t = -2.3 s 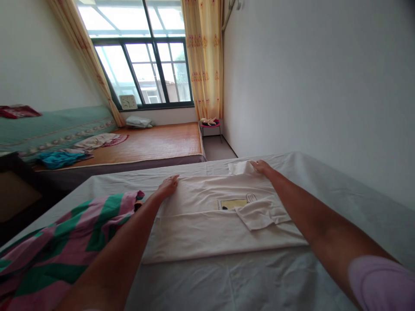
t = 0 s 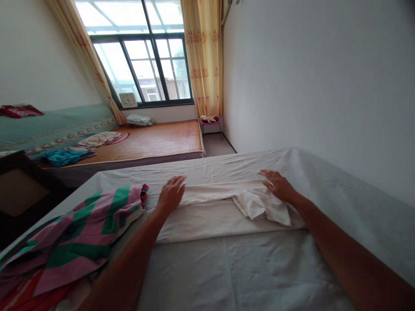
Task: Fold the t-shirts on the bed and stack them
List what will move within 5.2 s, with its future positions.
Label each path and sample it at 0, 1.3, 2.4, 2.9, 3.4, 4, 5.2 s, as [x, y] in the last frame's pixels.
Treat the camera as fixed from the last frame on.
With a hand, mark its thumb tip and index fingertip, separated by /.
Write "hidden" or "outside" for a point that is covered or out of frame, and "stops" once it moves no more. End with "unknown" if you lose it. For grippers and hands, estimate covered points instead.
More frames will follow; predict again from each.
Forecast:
white t-shirt: [230, 210] [225, 214] [224, 214] [228, 209] [229, 209] [262, 206] [257, 202]
left hand: [185, 186]/[188, 179] [237, 189]/[237, 189] [246, 205]/[243, 192] [179, 203]/[179, 195] [174, 205]/[166, 208] [252, 183]/[252, 181] [249, 227]/[260, 218]
right hand: [262, 183]/[257, 174] [272, 177]/[272, 179] [258, 197]/[257, 185] [261, 197]/[259, 186] [276, 188]/[270, 181] [297, 190]/[288, 185] [267, 199]/[263, 188]

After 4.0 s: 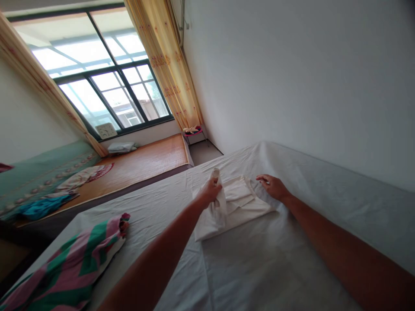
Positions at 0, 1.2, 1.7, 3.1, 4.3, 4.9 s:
white t-shirt: [232, 206] [224, 203] [227, 205] [268, 183] [265, 197] [265, 197]
left hand: [220, 187]/[221, 185] [220, 229]/[229, 217] [221, 219]/[220, 203] [210, 213]/[211, 204] [212, 217]/[214, 205] [195, 232]/[200, 224]
right hand: [262, 181]/[255, 179] [236, 198]/[234, 188] [240, 189]/[241, 180] [303, 180]/[307, 191] [219, 204]/[213, 197] [224, 203]/[219, 199]

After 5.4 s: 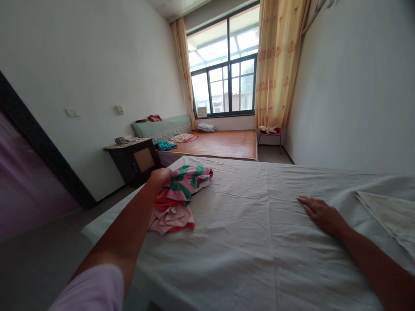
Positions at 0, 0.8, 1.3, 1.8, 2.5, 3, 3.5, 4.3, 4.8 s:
pink and green striped t-shirt: [188, 181] [268, 168] [258, 196] [282, 215] [296, 219] [281, 202] [278, 200] [298, 206] [278, 191]
left hand: [179, 175]/[174, 173] [266, 119]/[273, 125] [250, 186]/[247, 189] [244, 191]/[244, 188] [265, 210]/[268, 203] [232, 178]/[235, 177] [244, 211]/[249, 208] [233, 146]/[232, 143] [258, 212]/[263, 207]
right hand: [305, 207]/[297, 200] [288, 198]/[284, 187] [306, 191]/[313, 180] [317, 196]/[316, 207] [316, 179]/[304, 177] [352, 182]/[356, 179] [321, 222]/[314, 218] [342, 171]/[342, 161] [308, 230]/[304, 220]

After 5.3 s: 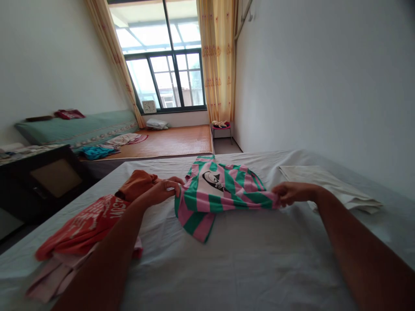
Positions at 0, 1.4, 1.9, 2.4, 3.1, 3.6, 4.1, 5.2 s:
pink and green striped t-shirt: [224, 190] [221, 180] [218, 185] [222, 203] [225, 202] [223, 201] [225, 200] [220, 196]
left hand: [179, 190]/[176, 196] [165, 174]/[167, 172] [164, 183]/[170, 182] [181, 188]/[184, 186] [190, 174]/[192, 172] [183, 171]/[187, 171] [185, 173]/[186, 171] [204, 198]/[210, 189]
right hand: [278, 201]/[276, 201] [274, 171]/[269, 169] [269, 205]/[262, 202] [265, 182]/[268, 190] [244, 169]/[247, 170] [248, 161]/[253, 164] unknown

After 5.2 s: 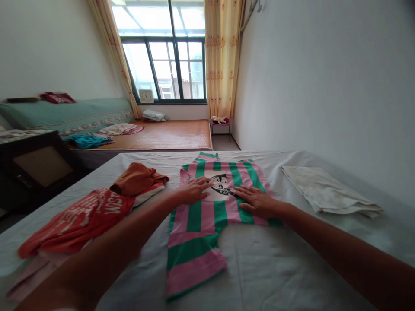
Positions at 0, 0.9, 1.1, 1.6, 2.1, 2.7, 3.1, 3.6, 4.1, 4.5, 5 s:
pink and green striped t-shirt: [222, 194] [224, 195] [225, 179] [225, 178] [224, 185] stops
left hand: [206, 195]/[212, 186] [190, 204]/[193, 204] [191, 168]/[192, 173] [197, 178]/[195, 168] [178, 200]/[185, 197] [193, 182]/[198, 179] [183, 191]/[190, 194] [212, 192]/[215, 187] [215, 197]/[216, 185] [216, 197]/[218, 186] [195, 202]/[214, 191]
right hand: [243, 203]/[234, 190] [280, 204]/[274, 205] [268, 171]/[266, 172] [262, 182]/[261, 173] [271, 190]/[266, 187] [243, 199]/[235, 190] [242, 200]/[235, 190] [242, 199]/[235, 189] [257, 189]/[256, 180] [236, 201]/[230, 190] [265, 188]/[263, 178]

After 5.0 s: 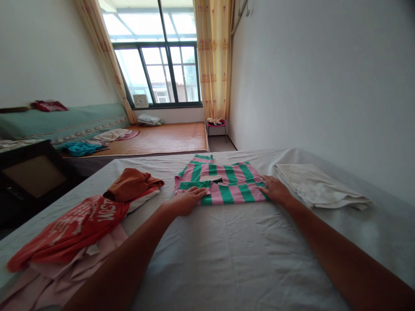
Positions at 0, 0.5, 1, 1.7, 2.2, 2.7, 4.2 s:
pink and green striped t-shirt: [220, 184] [229, 191] [228, 190] [227, 191] [229, 190] [228, 193] [231, 196]
left hand: [191, 204]/[209, 192] [201, 209]/[217, 202] [213, 200]/[212, 188] [211, 200]/[214, 189] [210, 200]/[217, 191] unknown
right hand: [260, 187]/[257, 177] [274, 191]/[266, 189] [240, 196]/[236, 186] [258, 181]/[256, 177] [248, 164]/[248, 164] [248, 171]/[249, 166] [269, 187]/[262, 182]

